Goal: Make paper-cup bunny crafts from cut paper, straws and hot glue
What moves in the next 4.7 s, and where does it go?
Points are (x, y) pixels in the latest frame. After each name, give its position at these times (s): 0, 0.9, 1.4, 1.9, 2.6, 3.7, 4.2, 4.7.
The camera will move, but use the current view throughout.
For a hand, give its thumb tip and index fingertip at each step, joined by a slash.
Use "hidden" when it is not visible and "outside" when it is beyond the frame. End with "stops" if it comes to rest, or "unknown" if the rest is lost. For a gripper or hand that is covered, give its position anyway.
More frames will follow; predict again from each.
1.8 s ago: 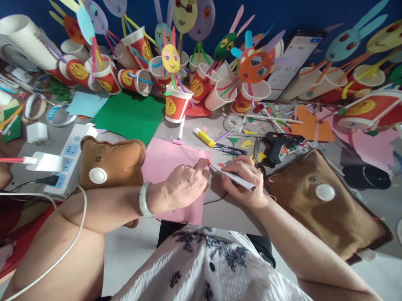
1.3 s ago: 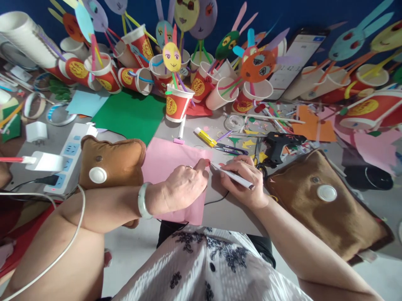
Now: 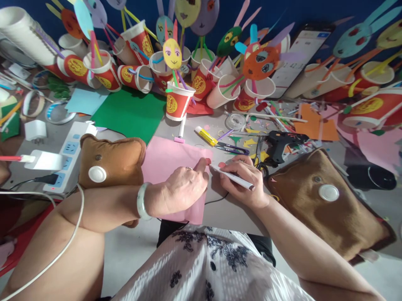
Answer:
white marker pen: (235, 178) (231, 178) (232, 179) (235, 179) (238, 179) hidden (221, 132) (183, 127)
left hand: (202, 183)/(198, 179) (201, 184)/(198, 177) (201, 183)/(197, 177) (203, 184)/(198, 175) (202, 183)/(198, 177) (209, 181)/(200, 177) (209, 181)/(203, 171) (208, 178)/(204, 172)

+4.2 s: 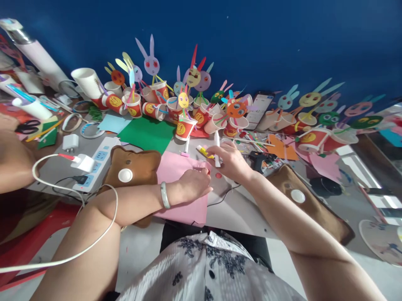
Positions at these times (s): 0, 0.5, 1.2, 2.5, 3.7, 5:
white marker pen: (217, 148) (188, 145) (241, 177) (260, 189) (234, 195) (253, 143)
pink marker cap: (185, 155) hidden hidden (217, 177) (213, 189) (239, 138)
left hand: (210, 187)/(204, 179) (209, 183)/(206, 180) (215, 184)/(207, 177) (222, 179)/(217, 182) (227, 176)/(218, 188) (222, 197)/(215, 195)
right hand: (208, 159)/(205, 155) (189, 154)/(184, 152) (223, 183)/(224, 179) (257, 183)/(243, 178) (231, 195)/(228, 192) (255, 146)/(254, 144)

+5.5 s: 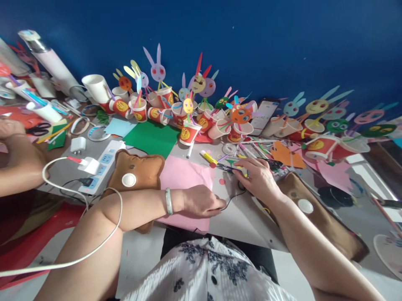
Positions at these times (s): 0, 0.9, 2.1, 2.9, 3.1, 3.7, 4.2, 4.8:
red paper-cup bunny with small yellow face: (188, 134) (188, 134) (220, 161) (219, 161) (215, 158) stops
left hand: (221, 213)/(214, 210) (225, 205)/(219, 202) (213, 156)/(208, 154) (205, 159)/(204, 152) (204, 159)/(203, 153) (219, 188)/(219, 190) (217, 198)/(219, 193) (220, 200)/(221, 189)
right hand: (235, 169)/(232, 166) (197, 134)/(193, 131) (223, 171)/(222, 173) (234, 175)/(230, 167) (229, 172)/(226, 171) (245, 176)/(243, 176) (284, 169)/(285, 170) (258, 168)/(265, 166)

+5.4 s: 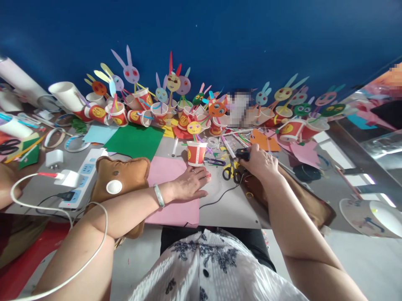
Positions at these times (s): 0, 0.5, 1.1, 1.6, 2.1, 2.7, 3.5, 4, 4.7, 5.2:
black hot glue gun: (245, 155) (250, 154) (277, 150) (281, 165) (241, 177) (236, 180) (234, 178) (232, 177) (233, 181) (223, 184)
left hand: (208, 193)/(210, 182) (208, 194)/(208, 185) (209, 196)/(208, 186) (207, 194)/(207, 188) (208, 199)/(210, 196) (208, 196)/(208, 199) (214, 180)/(203, 176) (214, 183)/(208, 185) (208, 173)/(203, 176) (206, 171)/(202, 176)
right hand: (240, 158)/(249, 150) (245, 157)/(254, 151) (266, 161)/(287, 148) (259, 169)/(258, 171) (221, 184)/(223, 187) (216, 186)/(219, 190) (213, 183)/(215, 185) (212, 182)/(214, 185) (223, 186)/(222, 193) (219, 192)/(219, 197)

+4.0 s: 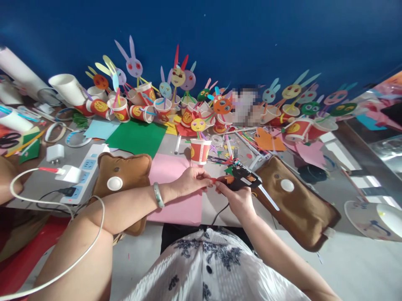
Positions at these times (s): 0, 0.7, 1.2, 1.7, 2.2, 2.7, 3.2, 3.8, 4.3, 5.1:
black hot glue gun: (242, 177) (243, 182) (234, 185) stops
small red paper circle: (213, 181) (210, 170) (208, 171) stops
left hand: (218, 182)/(211, 183) (212, 171)/(207, 174) (210, 170)/(205, 175) (209, 170)/(206, 177) (209, 170)/(206, 177) (209, 170)/(205, 177) (209, 170)/(205, 177) (208, 172)/(204, 178) stops
right hand: (216, 181)/(218, 184) (228, 186)/(226, 193) (223, 191)/(222, 196) (221, 190)/(221, 200) (219, 191)/(220, 203) (219, 191)/(221, 203) (222, 190)/(222, 194) (220, 193)/(222, 207) (221, 191)/(222, 200) (219, 191)/(219, 199)

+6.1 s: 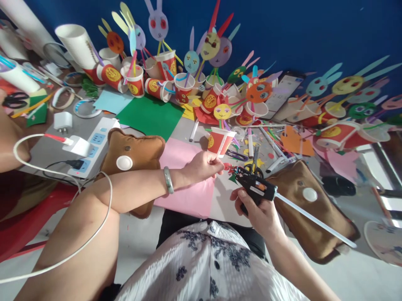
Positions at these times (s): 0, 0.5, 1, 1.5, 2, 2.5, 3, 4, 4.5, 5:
black hot glue gun: (256, 185) (255, 185) (255, 185) (257, 185) (252, 186) (252, 184) (267, 174) (248, 174) (254, 178) (262, 182)
small red paper circle: (227, 166) (227, 166) (227, 166) (227, 166) (227, 166) (227, 166) (242, 194) (245, 206) (240, 174) (227, 163)
left hand: (223, 166)/(221, 173) (224, 167)/(221, 173) (225, 166)/(221, 173) (223, 166)/(221, 173) (224, 166)/(221, 173) (224, 166)/(222, 172) (239, 192)/(239, 193) (254, 212)/(242, 209) (242, 175)/(235, 180) (227, 162)/(217, 168)
right hand: (238, 188)/(233, 199) (239, 189)/(235, 200) (237, 188)/(236, 203) (240, 188)/(237, 202) (236, 188)/(235, 203) (236, 187)/(235, 203) (251, 179)/(253, 179) (241, 189)/(249, 173) unknown

